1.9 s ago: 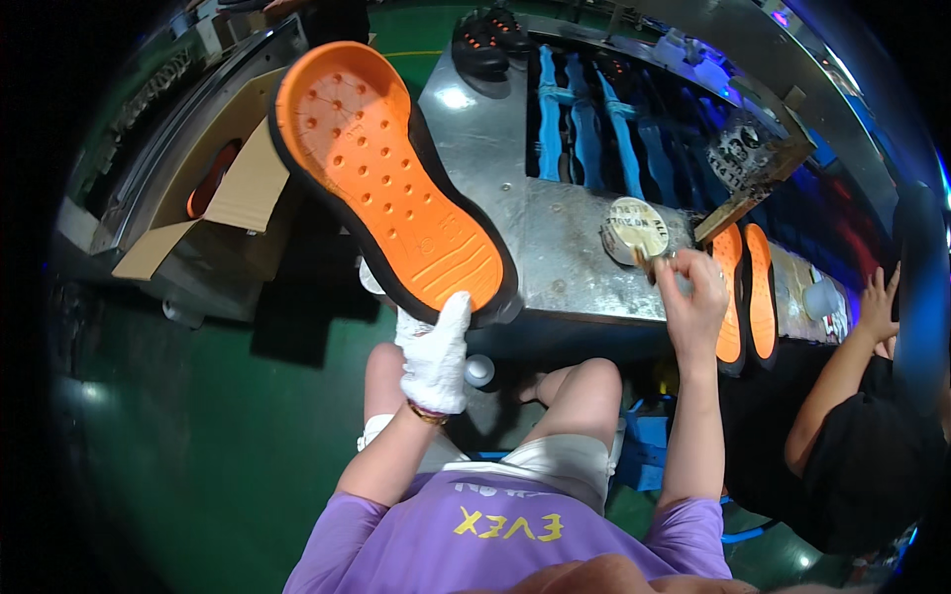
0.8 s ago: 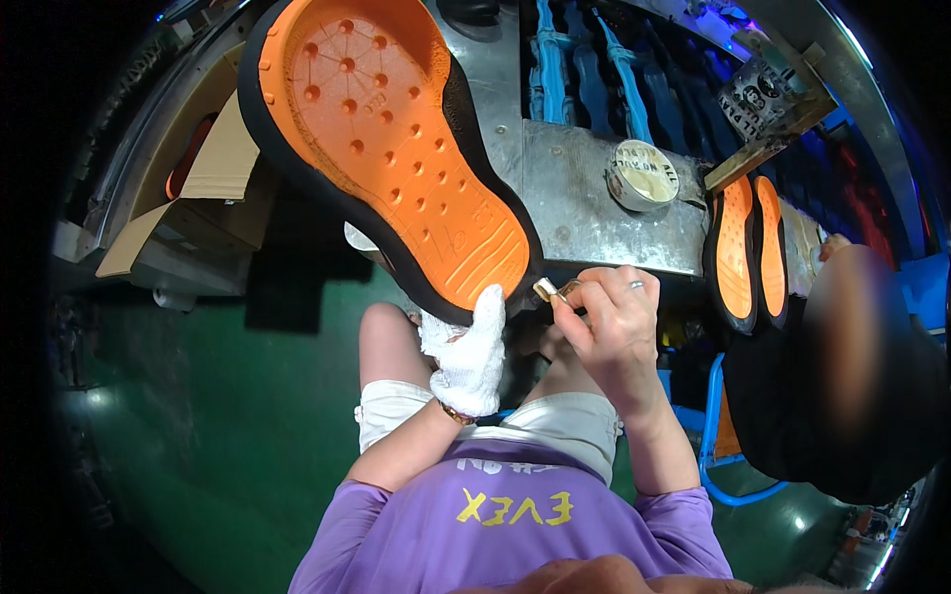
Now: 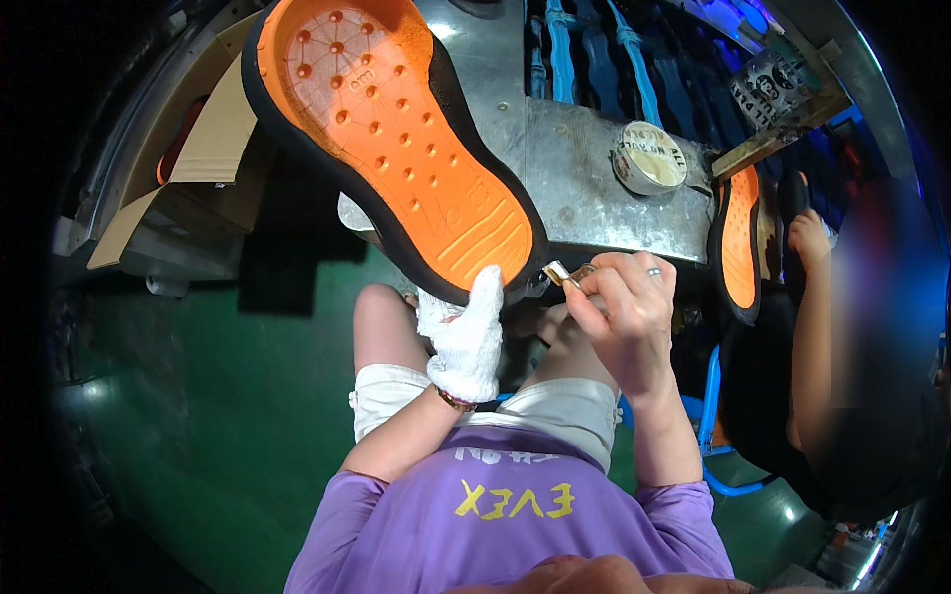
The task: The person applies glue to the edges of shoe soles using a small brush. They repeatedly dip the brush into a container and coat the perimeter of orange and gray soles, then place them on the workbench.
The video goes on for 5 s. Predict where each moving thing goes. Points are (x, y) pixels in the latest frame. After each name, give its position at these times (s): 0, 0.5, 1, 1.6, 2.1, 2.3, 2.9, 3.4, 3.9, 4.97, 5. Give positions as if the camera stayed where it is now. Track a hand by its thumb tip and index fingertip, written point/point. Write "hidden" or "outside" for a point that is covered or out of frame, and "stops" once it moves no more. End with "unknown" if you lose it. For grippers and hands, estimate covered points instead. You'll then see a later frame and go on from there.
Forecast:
orange shoe sole with black rim: (398, 146) (407, 150) (406, 152) (415, 153) (423, 154) (423, 154) (423, 154) (424, 156) (430, 157) (427, 164) (427, 164)
small glue brush: (569, 276) (546, 297) (556, 302) (580, 285) (557, 306) (552, 320) (584, 297) (587, 294) (559, 314) (578, 315) (578, 315)
left hand: (493, 272)/(493, 242) (495, 275)/(476, 246) (489, 274)/(486, 245) (498, 278)/(477, 248) (496, 278)/(487, 250) (495, 277)/(484, 249) (497, 283)/(484, 254) (497, 282)/(484, 250) (501, 283)/(488, 251) (499, 296)/(486, 263) (498, 296)/(487, 263)
right hand: (575, 290)/(590, 295) (557, 308)/(573, 310) (570, 316)/(586, 318) (589, 299)/(601, 300) (569, 319)/(583, 322) (568, 333)/(580, 332) (592, 312)/(607, 312) (594, 309)/(609, 311) (571, 331)/(583, 332) (588, 328)/(601, 334) (586, 331)/(600, 337)

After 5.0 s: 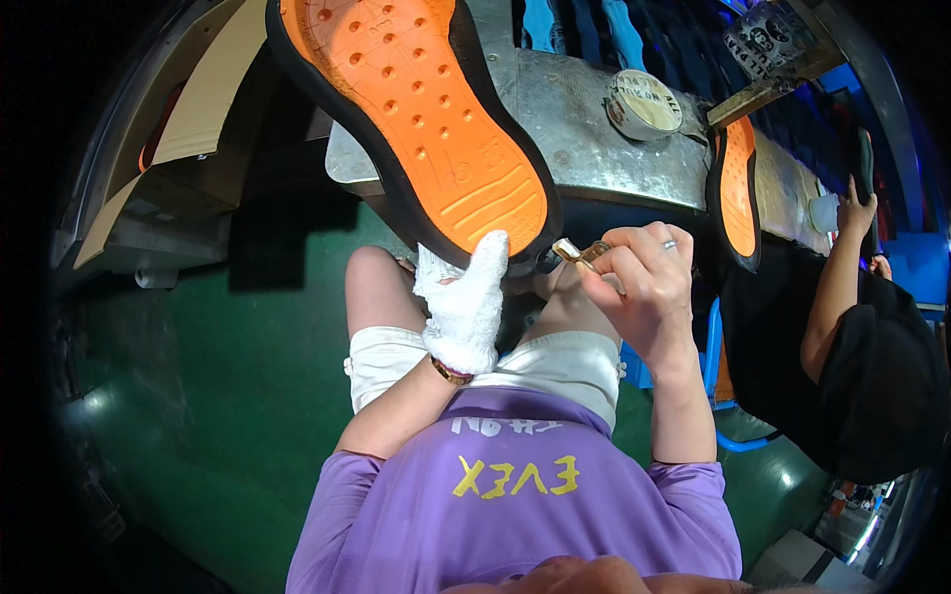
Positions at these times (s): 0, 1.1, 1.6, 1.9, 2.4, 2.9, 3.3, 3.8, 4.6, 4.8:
orange shoe sole with black rim: (421, 104) (430, 96) (444, 93) (427, 97) (404, 97) (337, 83) (409, 98) (342, 93) (337, 139) (386, 140)
small glue brush: (581, 254) (588, 279) (566, 313) (579, 306) (612, 267) (526, 307) (517, 304) (522, 300) (547, 282) (603, 242)
left hand: (498, 234)/(485, 202) (502, 250)/(482, 211) (512, 257)/(494, 217) (507, 258)/(491, 216) (441, 200)/(435, 159) (295, 131)/(339, 89) (423, 152)/(441, 121) (309, 103)/(376, 74) (361, 167)/(396, 143) (440, 185)/(456, 165)
right hand: (591, 270)/(606, 275) (594, 297)/(612, 300) (580, 329)/(596, 331) (590, 325)/(610, 330) (620, 281)/(636, 287) (532, 303)/(543, 308) (528, 295)/(536, 302) (528, 295)/(536, 301) (560, 281)/(564, 286) (615, 256)/(615, 260)

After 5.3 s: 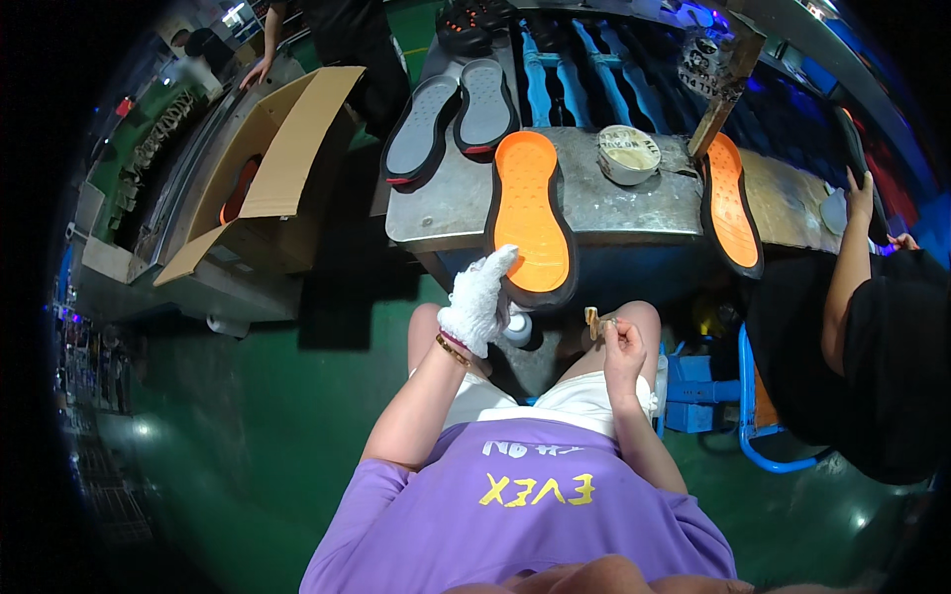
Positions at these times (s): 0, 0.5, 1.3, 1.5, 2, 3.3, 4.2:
orange shoe sole with black rim: (529, 212) (517, 210) (513, 215) (511, 223) (583, 279) (763, 190) (763, 190)
small glue brush: (597, 322) (590, 326) (583, 328) (581, 327) hidden (577, 321) (637, 151)
gray shoe sole with red tab: (483, 107) (483, 107) (483, 107) (483, 107) (483, 107) (488, 104) (502, 211)
left hand: (508, 250)/(516, 249) (533, 298)/(483, 247) (491, 284)/(482, 272) (499, 301)/(483, 288) (511, 361)/(504, 356) (487, 163)/(486, 145) (455, 261)/(483, 251)
right hand: (609, 323)/(608, 326) (599, 321)/(598, 324) (594, 325)/(595, 328) (590, 324)/(594, 329) (588, 324)/(592, 326) (588, 317)/(589, 322) (639, 149)/(648, 149)

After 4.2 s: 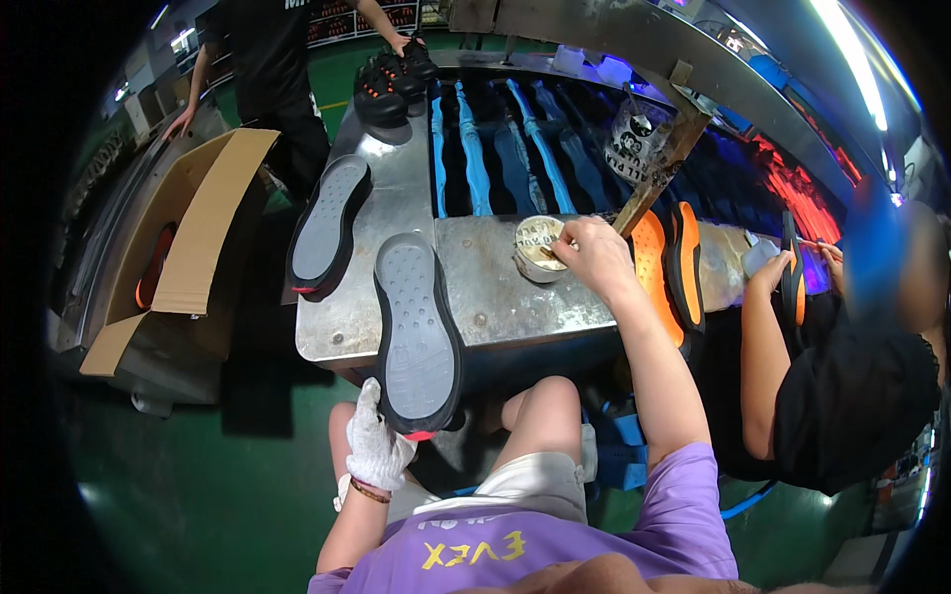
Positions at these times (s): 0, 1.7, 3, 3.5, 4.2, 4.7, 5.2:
small glue brush: (556, 247) (567, 252) (465, 371) (468, 368) (464, 376) (469, 399) (476, 389)
gray shoe sole with red tab: (416, 330) (299, 288) (300, 312) (304, 314) (315, 311) stops
left hand: (371, 381)/(399, 367) (390, 359)/(363, 333) (419, 381)/(408, 366) (413, 382)/(416, 364) (426, 390)/(414, 370) (415, 381)/(402, 357) (419, 384)/(407, 360)
right hand: (558, 244)/(568, 242) (570, 258)/(581, 258) (473, 379)/(482, 375) (477, 377)/(487, 370) (474, 382)/(484, 379) (490, 408)/(486, 400) (491, 402)/(495, 393)

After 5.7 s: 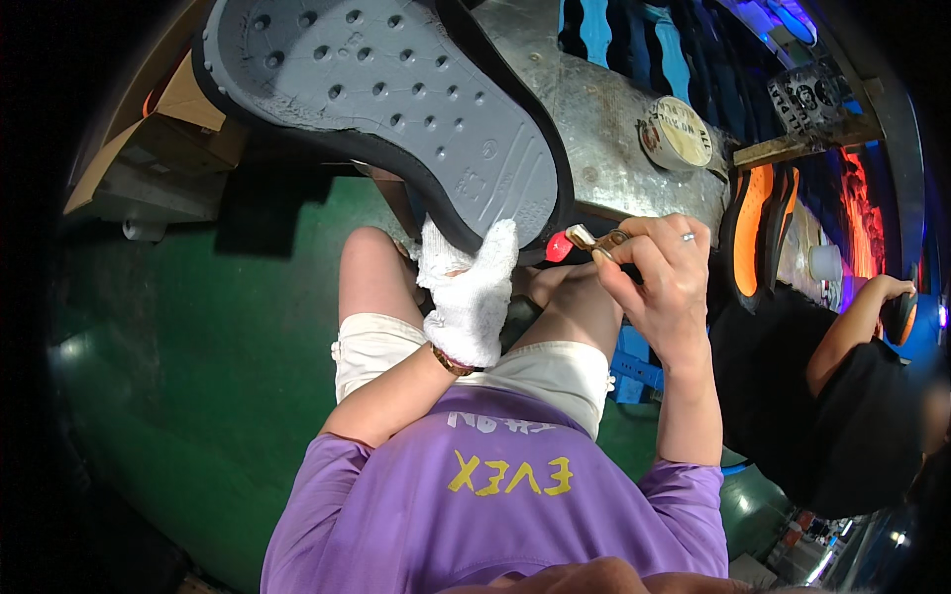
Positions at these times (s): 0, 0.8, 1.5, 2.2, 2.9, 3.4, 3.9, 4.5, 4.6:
small glue brush: (594, 242) (577, 256) (591, 256) (576, 269) (585, 305) (590, 297) (702, 130) (674, 136) (681, 137)
gray shoe sole with red tab: (398, 92) (407, 96) (401, 94) (411, 93) (557, 80) (554, 92) stops
gray shoe sole with red tab: outside outside outside outside outside (400, 24) (434, 134) stops
left hand: (508, 226)/(502, 189) (508, 228)/(496, 191) (508, 230)/(500, 192) (511, 230)/(496, 192) (554, 117)/(547, 119) (392, 107)/(378, 93) (370, 228)/(356, 198) (356, 188)/(384, 182) (361, 182)/(389, 176)
right hand: (602, 263)/(622, 258) (588, 277)/(600, 268) (597, 281)/(612, 276) (589, 297)/(601, 288) (591, 319)/(607, 322) (598, 308)/(615, 311) (709, 139)/(721, 141) (677, 141)/(689, 147) (683, 142)/(696, 148)

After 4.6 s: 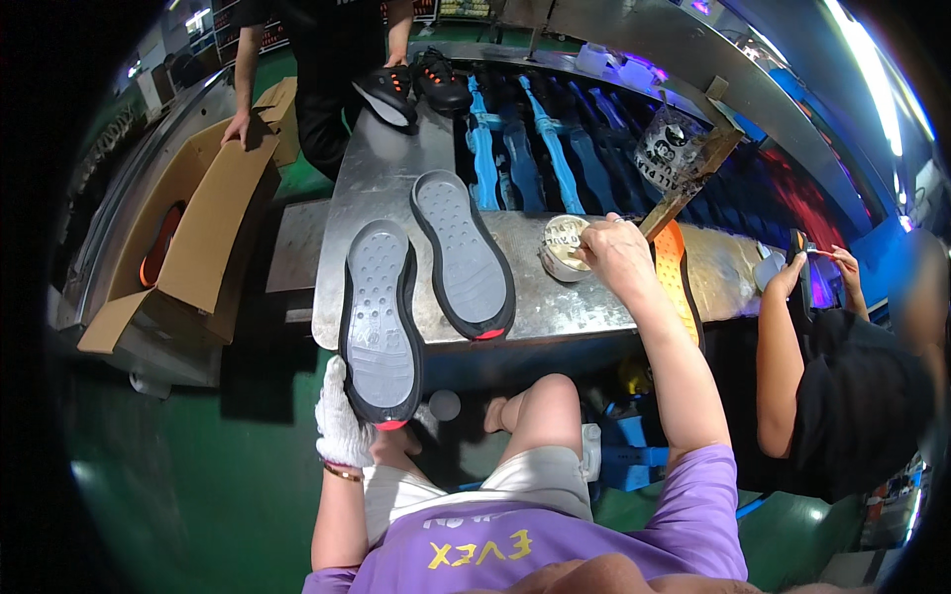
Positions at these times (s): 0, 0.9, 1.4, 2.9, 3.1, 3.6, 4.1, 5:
small glue brush: (576, 247) (484, 385) (476, 386) (477, 409) (485, 400) (499, 377) (481, 402) (488, 413)
gray shoe sole with red tab: (380, 319) (301, 309) (322, 307) (333, 311) (326, 309) (326, 313) (332, 315) (326, 321)
left hand: (336, 360)/(357, 351) (409, 384)/(394, 366) (425, 392)/(425, 375) (423, 393)/(420, 377) (422, 391)/(426, 376) (424, 394)/(432, 376) stops
right hand: (580, 250)/(592, 250) (496, 395)/(509, 393) (485, 394)/(496, 395) (491, 419)/(499, 414) (496, 413)/(508, 408) (510, 389)/(519, 385) (495, 414)/(501, 409) (502, 430)/(507, 426)

